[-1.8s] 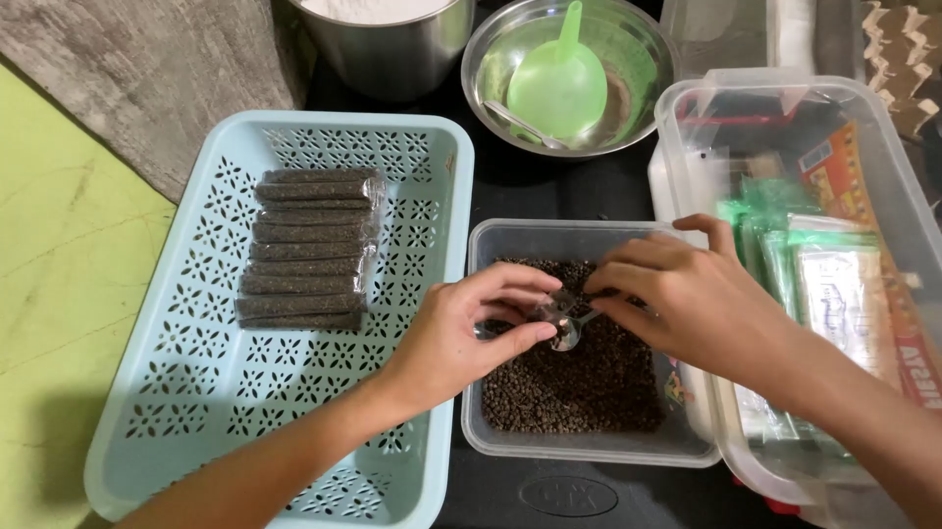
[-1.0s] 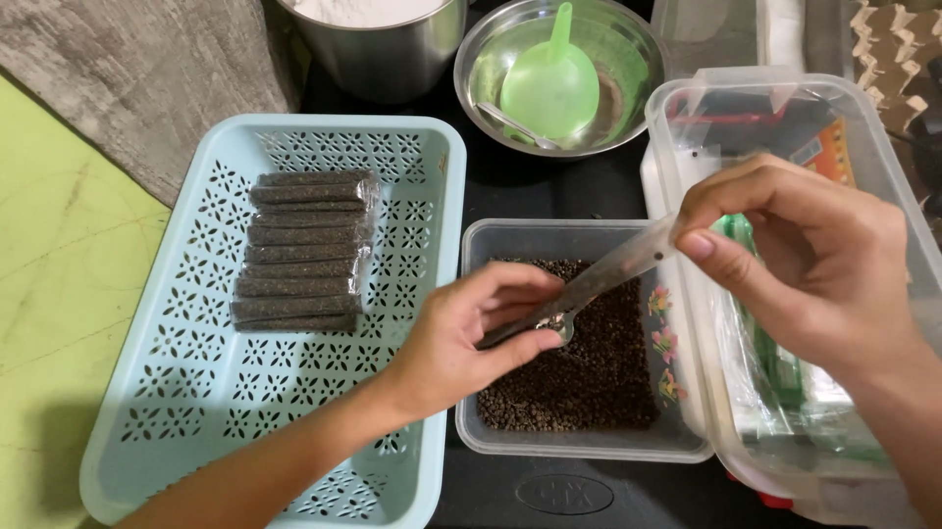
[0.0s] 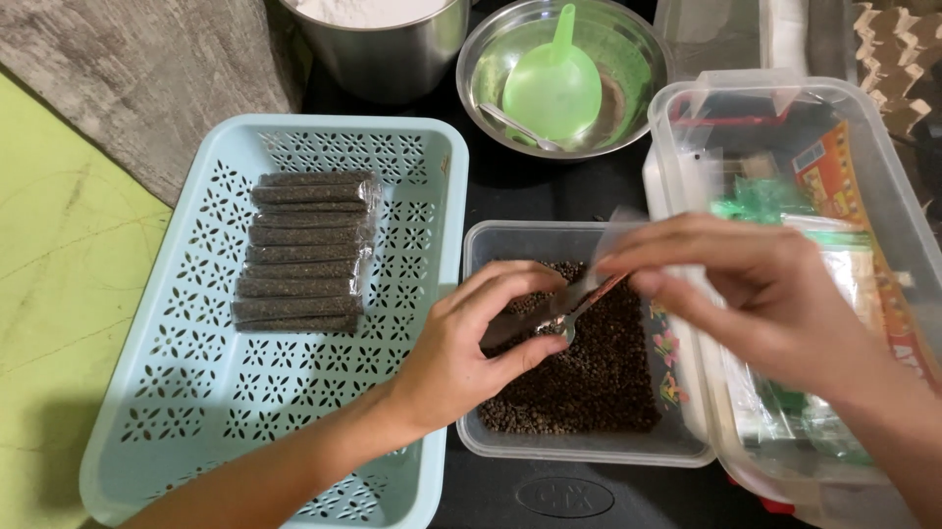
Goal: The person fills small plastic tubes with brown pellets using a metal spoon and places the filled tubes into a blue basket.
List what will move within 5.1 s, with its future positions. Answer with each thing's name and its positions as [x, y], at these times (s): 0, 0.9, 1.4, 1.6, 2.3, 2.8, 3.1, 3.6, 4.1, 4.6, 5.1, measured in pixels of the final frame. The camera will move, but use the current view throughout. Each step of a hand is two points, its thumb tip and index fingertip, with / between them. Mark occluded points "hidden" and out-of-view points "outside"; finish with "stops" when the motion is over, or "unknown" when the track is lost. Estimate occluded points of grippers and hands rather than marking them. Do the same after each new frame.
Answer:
clear plastic tube with pellets: [548, 310] [586, 319] [575, 303] [608, 271] [603, 299] [625, 278] [607, 270] [504, 289] [522, 321] [507, 336] [514, 339]
small metal spoon: [592, 298] [592, 298] [592, 298] [592, 298] [592, 298] [592, 298] [592, 298] [592, 298] [592, 298] [588, 320] [580, 307]
left hand: [564, 347]/[558, 284] [570, 371]/[574, 331] [568, 363]/[571, 322] [560, 357]/[572, 312] [578, 383]/[587, 299] [562, 346]/[579, 320] [543, 330]/[543, 269] [398, 325]/[398, 336] [570, 358]/[558, 289] [551, 354]/[560, 332] [558, 354]/[557, 339]
right hand: [640, 278]/[606, 274] [659, 295]/[625, 276] [622, 301]/[585, 276] [668, 254]/[639, 220] [634, 274]/[622, 285] [696, 207]/[694, 195] [756, 149]/[737, 126] [622, 256]/[618, 199] [555, 330]/[558, 319] [595, 307]/[582, 287] [602, 312]/[582, 294]

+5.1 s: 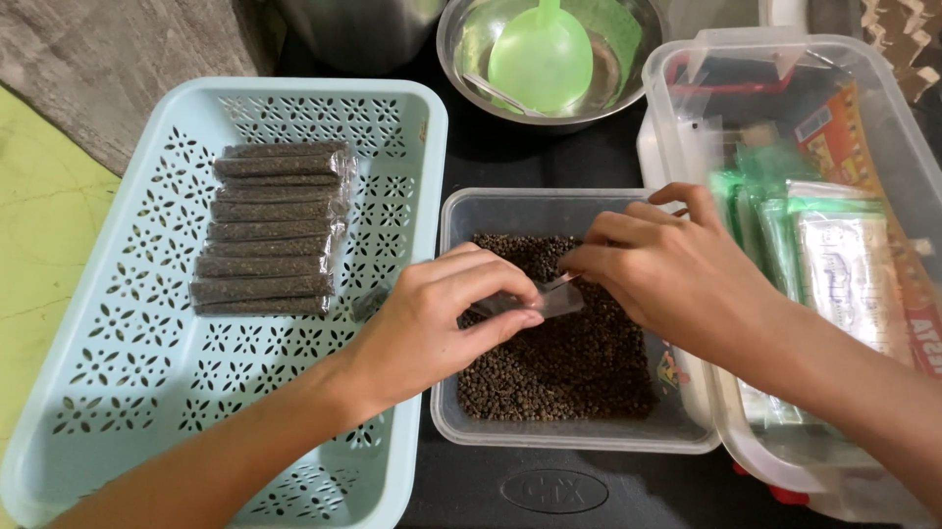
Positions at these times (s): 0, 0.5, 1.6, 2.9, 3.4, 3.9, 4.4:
clear plastic tube with pellets: [489, 306] [472, 302] [497, 270] [506, 271] [510, 271] stops
small metal spoon: [565, 278] [580, 271] [591, 196] [573, 292] [587, 228] [591, 198] [586, 198]
left hand: [538, 321]/[536, 305] [524, 307]/[545, 278] [521, 293]/[529, 255] stops
right hand: [590, 283]/[567, 263] [625, 264]/[591, 257] [663, 177]/[638, 187] [638, 271]/[595, 275] [636, 212]/[619, 221] [652, 178]/[636, 183] [653, 188]/[632, 181]

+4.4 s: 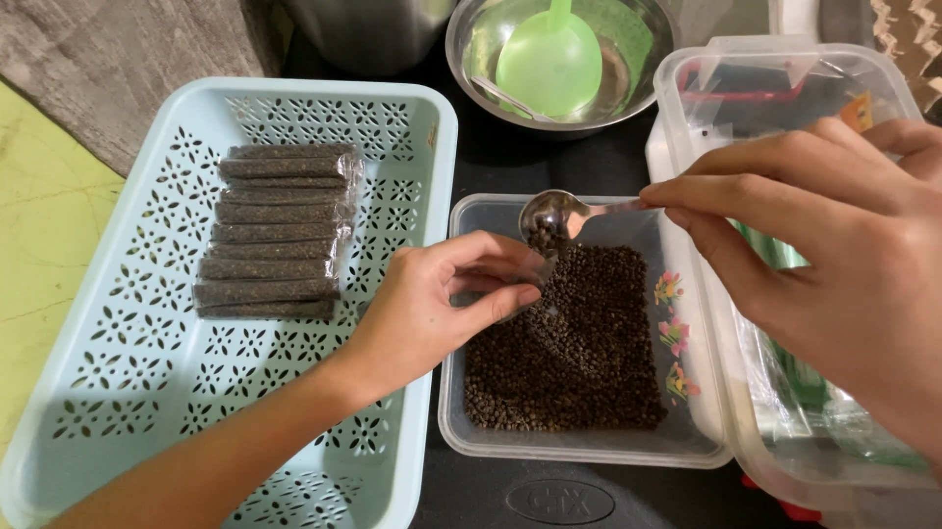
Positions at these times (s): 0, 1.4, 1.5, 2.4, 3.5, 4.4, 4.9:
small metal spoon: [603, 209] [578, 273] [588, 257] [598, 210] [568, 304] [601, 209] [595, 201]
right hand: [671, 199]/[650, 191] [620, 267]/[598, 269] [637, 250]/[609, 251] [682, 181]/[643, 202] [600, 293]/[585, 292] [683, 196]/[650, 197] [671, 200]/[646, 193]

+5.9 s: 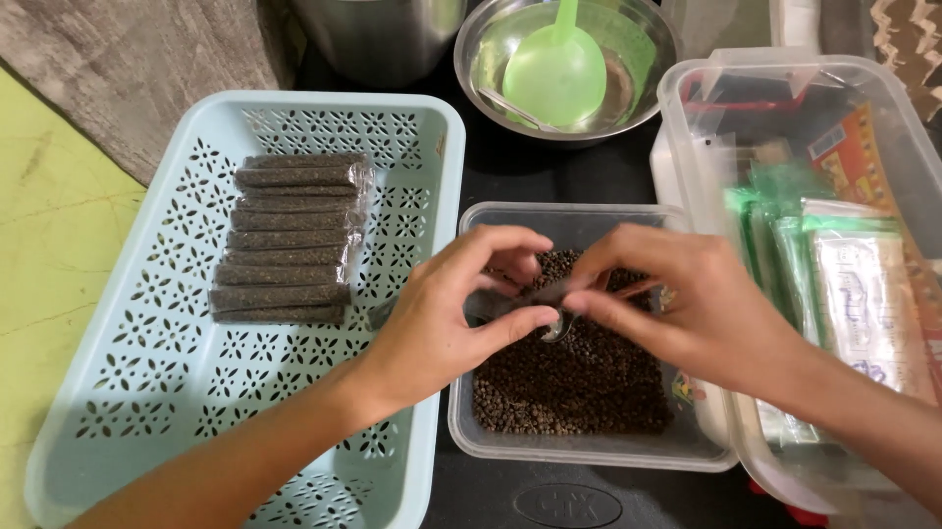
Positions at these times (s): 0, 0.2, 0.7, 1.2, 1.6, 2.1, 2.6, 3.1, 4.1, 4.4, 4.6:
clear plastic tube with pellets: [493, 304] [553, 255] [534, 319] [547, 314] [632, 221] [650, 250] [653, 259] [629, 222] [634, 222] [639, 231] [583, 226]
left hand: [552, 323]/[548, 248] [546, 304]/[541, 241] [575, 370]/[574, 286] [560, 337]/[557, 302] [543, 309]/[553, 253] [559, 335]/[568, 277] [552, 341]/[566, 312] [552, 335]/[564, 306] [564, 346]/[564, 290] [545, 351]/[548, 311] [482, 310]/[505, 260]
right hand: [569, 304]/[566, 289] [643, 242]/[640, 237] [645, 293]/[660, 251] [612, 325]/[572, 324] [730, 195]/[705, 180] [697, 223]/[708, 197] [699, 232]/[717, 198] [703, 225]/[671, 197] [675, 215]/[646, 189] [705, 175]/[690, 132] [749, 135]/[731, 102]

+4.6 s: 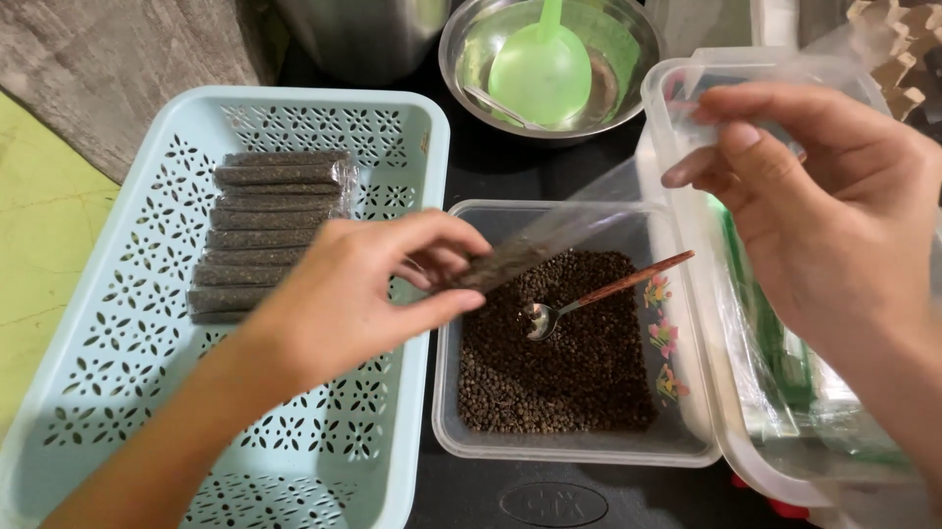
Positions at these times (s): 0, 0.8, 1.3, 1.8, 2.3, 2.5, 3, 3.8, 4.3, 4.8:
clear plastic tube with pellets: [567, 225] [476, 297] [506, 311] [497, 315] [494, 312] [491, 317] [465, 312] [468, 316] [500, 296] [499, 292]
small metal spoon: [606, 289] [606, 289] [577, 307] [559, 318] [576, 288] [583, 282] [593, 270] [570, 289] [597, 216] [583, 224]
left hand: [467, 311]/[490, 260] [482, 291]/[504, 241] [544, 335]/[547, 303] [528, 317]/[549, 308] [531, 312]/[545, 306] [536, 328]/[538, 321] [517, 302]/[531, 280] [520, 309]/[537, 279] [527, 315]/[536, 285] [525, 313]/[531, 287]
right hand: [728, 134]/[711, 101] [558, 301]/[556, 288] [591, 275]/[565, 252] [605, 297]/[584, 289] [605, 283]/[593, 275] [609, 280]/[596, 269] [622, 264]/[613, 257] [601, 280]/[588, 279] [660, 198]/[636, 206] [653, 201]/[624, 211]

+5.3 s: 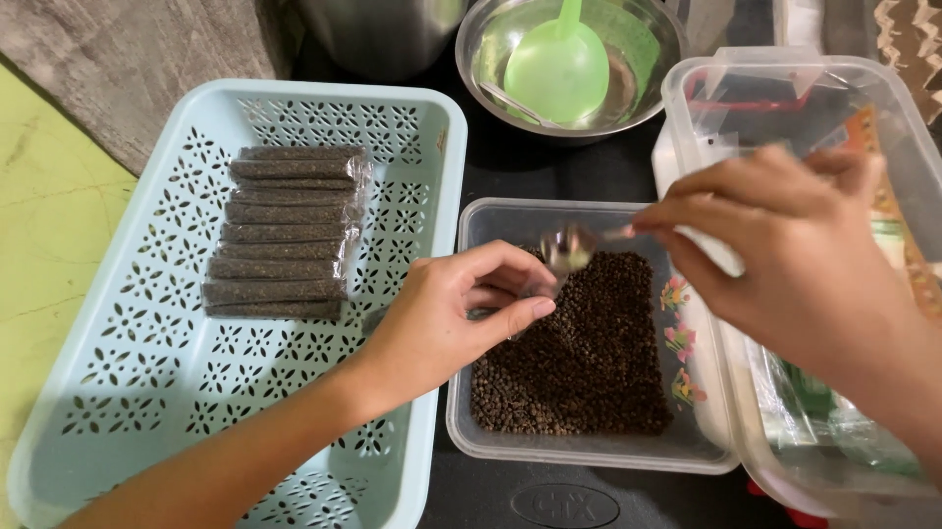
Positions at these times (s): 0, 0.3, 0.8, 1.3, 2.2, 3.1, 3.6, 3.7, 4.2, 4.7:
small metal spoon: [603, 238] [583, 291] [593, 280] [615, 230] [606, 225] [579, 308] [599, 265] [604, 251] [608, 225] [604, 223]
right hand: [666, 234]/[641, 219] [627, 277]/[607, 268] [628, 274]/[615, 271] [675, 215]/[654, 224] [680, 200]/[655, 208] [630, 291]/[606, 288] [642, 256]/[621, 257] [645, 238]/[631, 246] [680, 202]/[651, 212] [682, 202]/[653, 211]

